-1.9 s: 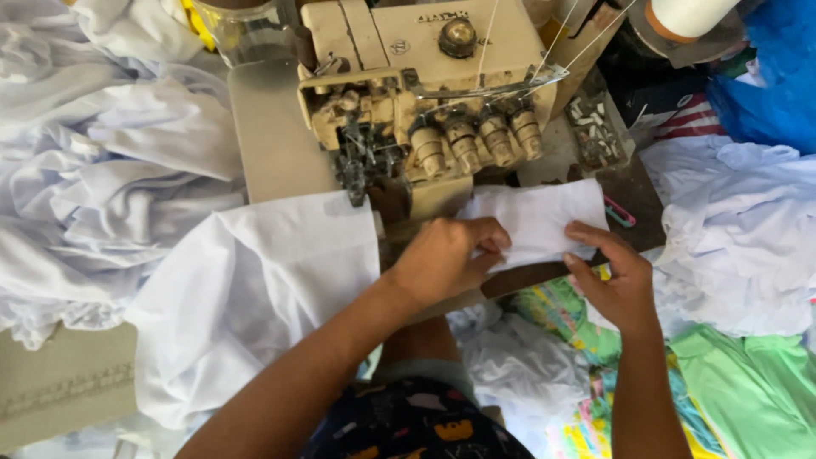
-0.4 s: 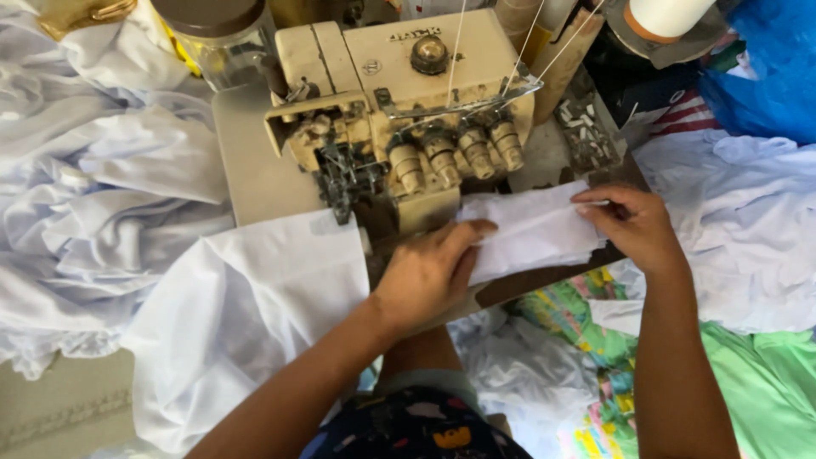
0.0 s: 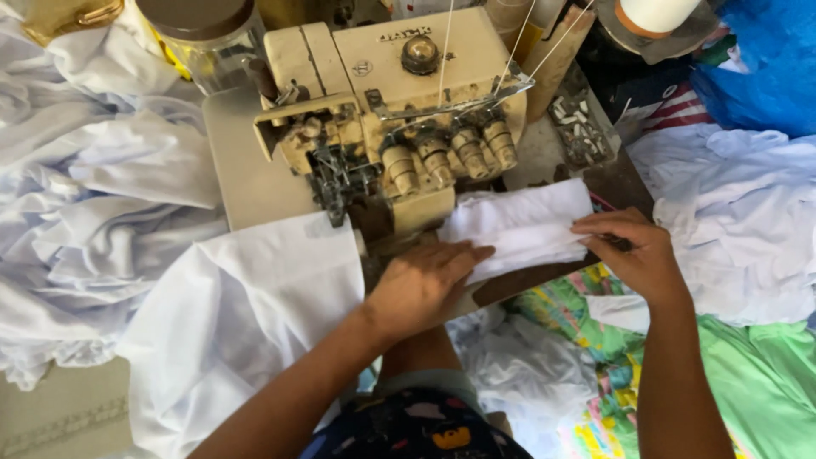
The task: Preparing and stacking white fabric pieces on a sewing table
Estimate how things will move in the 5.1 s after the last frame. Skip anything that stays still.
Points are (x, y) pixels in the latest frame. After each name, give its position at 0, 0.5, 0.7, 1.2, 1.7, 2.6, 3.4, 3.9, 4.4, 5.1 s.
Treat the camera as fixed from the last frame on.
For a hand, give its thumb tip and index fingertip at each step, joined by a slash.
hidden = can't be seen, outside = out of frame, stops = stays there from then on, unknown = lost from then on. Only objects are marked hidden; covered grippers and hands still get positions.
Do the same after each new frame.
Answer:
white fabric strip: (530, 242) (540, 251) (405, 284) (352, 311) (353, 307) (342, 301) (328, 330) (332, 311) (340, 290) (267, 166)
white garment: (242, 319) (242, 319) (242, 319) (179, 350) (198, 339) (234, 333) (205, 352) (215, 336) (228, 316) (238, 280)
left hand: (469, 276)/(488, 252) (492, 279)/(514, 269) (361, 260)/(367, 221) (333, 251)/(330, 239) (358, 295)/(347, 234) (332, 409)/(350, 392) (304, 301)/(321, 272) (324, 295)/(336, 263) (328, 327)/(355, 290) (294, 238)/(313, 228)
right hand: (584, 239)/(577, 229) (577, 250)/(570, 236) (459, 341)/(460, 318) (366, 374)/(370, 373) (370, 373)/(380, 319) (378, 396)/(404, 378) (368, 419)/(336, 424) (356, 404)/(336, 409) (370, 403)/(356, 397) (347, 287)/(344, 271)

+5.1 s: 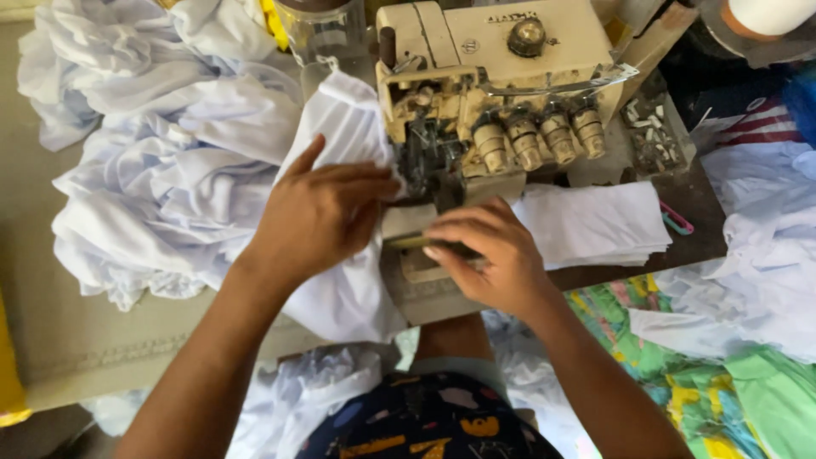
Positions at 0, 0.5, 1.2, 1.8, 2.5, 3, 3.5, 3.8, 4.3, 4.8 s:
white fabric strip: (372, 128) (355, 218) hidden hidden hidden hidden hidden hidden hidden hidden
white fabric strip: hidden hidden hidden hidden hidden hidden (580, 219) (586, 220) (594, 216) (595, 227)
white garment: (334, 229) (297, 247) (237, 288) (330, 323) (337, 307) (336, 300) (335, 274) stops
left hand: (386, 198)/(402, 191) (404, 268)/(404, 262) (158, 352)/(151, 302) (385, 289)/(382, 251) (368, 205)/(349, 150) (395, 223)/(388, 192) (545, 285)/(566, 266) (536, 261)/(565, 241) (566, 208)/(588, 186) (543, 270)/(562, 255)
right hand: (428, 251)/(427, 235) (462, 318)/(463, 297) (415, 352)/(427, 337) (390, 253)/(375, 241) (396, 380)/(401, 377) (405, 380)/(407, 379) (600, 270)/(599, 259) (620, 251)/(624, 230) (607, 234)/(633, 207) (674, 241)/(656, 220)

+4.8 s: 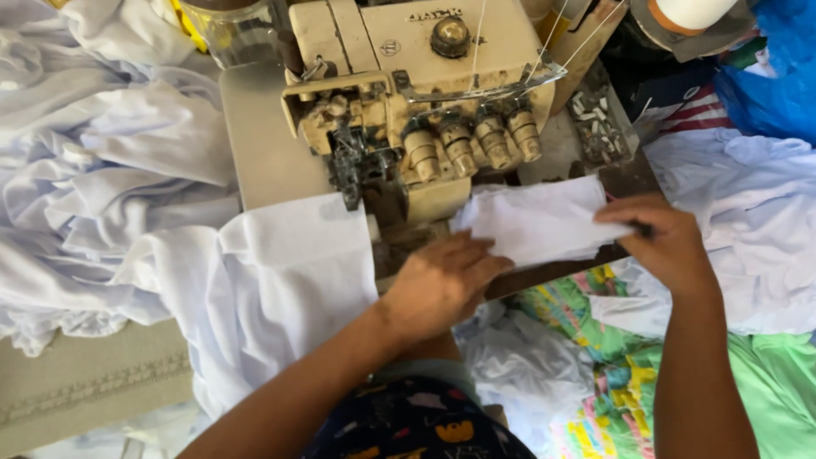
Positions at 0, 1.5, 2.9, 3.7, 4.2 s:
white fabric strip: (542, 229) (355, 295) (353, 284) (348, 298) (350, 303)
white garment: (268, 293) (268, 293) (260, 302) (252, 310) (237, 314)
left hand: (491, 279)/(508, 262) (343, 227)/(338, 197) (335, 399)/(355, 379) (351, 431)/(368, 417) (328, 288)/(356, 261)
right hand: (620, 236)/(601, 217) (370, 364)/(380, 303) (384, 361)/(373, 345) (387, 387)/(371, 386) (375, 410)/(352, 412)

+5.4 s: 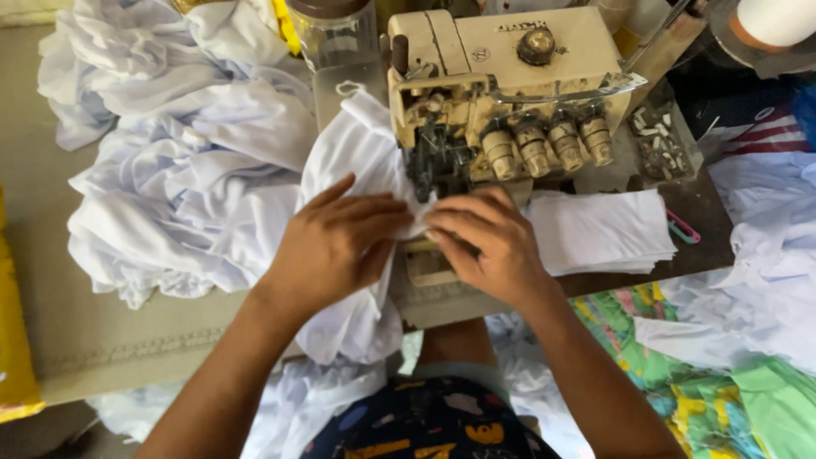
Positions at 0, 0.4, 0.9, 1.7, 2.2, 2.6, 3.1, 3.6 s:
white fabric strip: (389, 153) (354, 134) hidden hidden hidden hidden hidden hidden
white garment: (347, 236) (345, 232) (332, 286) (350, 290) (356, 290) (349, 293) (346, 287) (343, 287)
left hand: (394, 234)/(410, 223) (357, 203)/(361, 198) (455, 310)/(477, 246) outside outside outside outside outside
right hand: (428, 232)/(426, 217) (494, 294)/(491, 294) (464, 306)/(476, 244) (448, 289)/(448, 279) stops

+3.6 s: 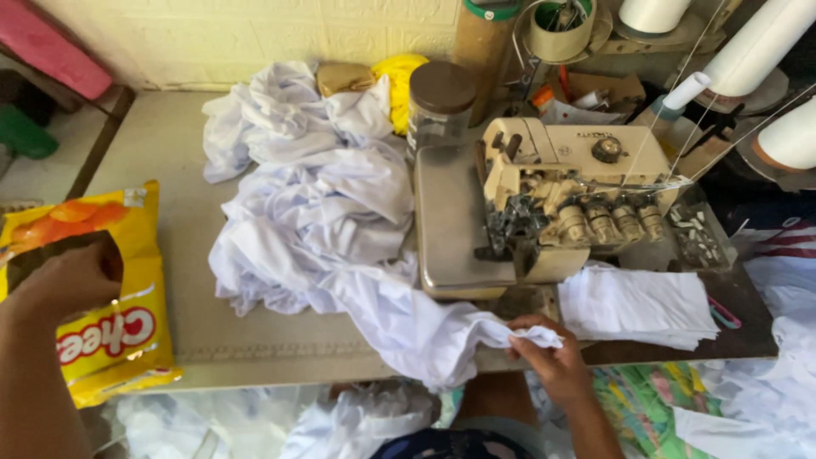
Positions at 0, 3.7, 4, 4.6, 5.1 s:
white garment: (414, 325) outside outside (363, 449) (363, 449)
white garment: hidden (308, 252) (308, 252) (297, 241) (329, 283)
right hand: (514, 338)/(511, 331) outside outside (485, 382)/(475, 379) (460, 366)/(448, 362)

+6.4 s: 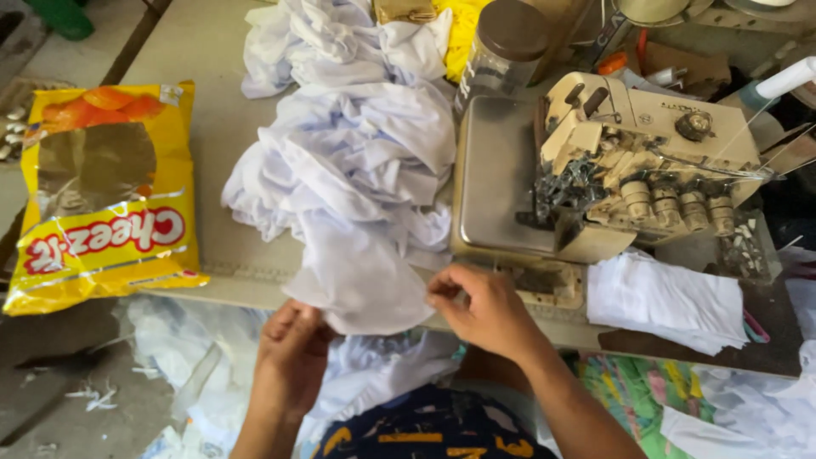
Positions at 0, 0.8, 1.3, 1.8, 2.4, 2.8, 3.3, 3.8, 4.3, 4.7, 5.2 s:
white fabric strip: hidden hidden hidden (688, 292) (688, 292) (688, 292) (697, 285) (712, 287) (767, 251) (748, 296) (711, 301)
white garment: (357, 261) (385, 247) (405, 217) (438, 265) (422, 263) (426, 258) stops
left hand: (315, 312)/(323, 319) (385, 221)/(391, 213) (258, 107)/(247, 82) (503, 182)/(494, 126) (532, 239)/(544, 221) (611, 297)/(616, 288) (640, 314)/(660, 310) (654, 299)/(685, 290) (668, 291)/(742, 252) (686, 277)/(702, 271) (636, 314)/(655, 300)
right hand: (423, 306)/(431, 290) (428, 293)/(438, 168) (604, 119)/(636, 131) (500, 332)/(499, 338) (477, 383)/(470, 379) (569, 372)/(564, 362) (709, 336)/(719, 318) (696, 329)/(723, 310) outside (789, 309)/(782, 295) (744, 326)/(743, 314)

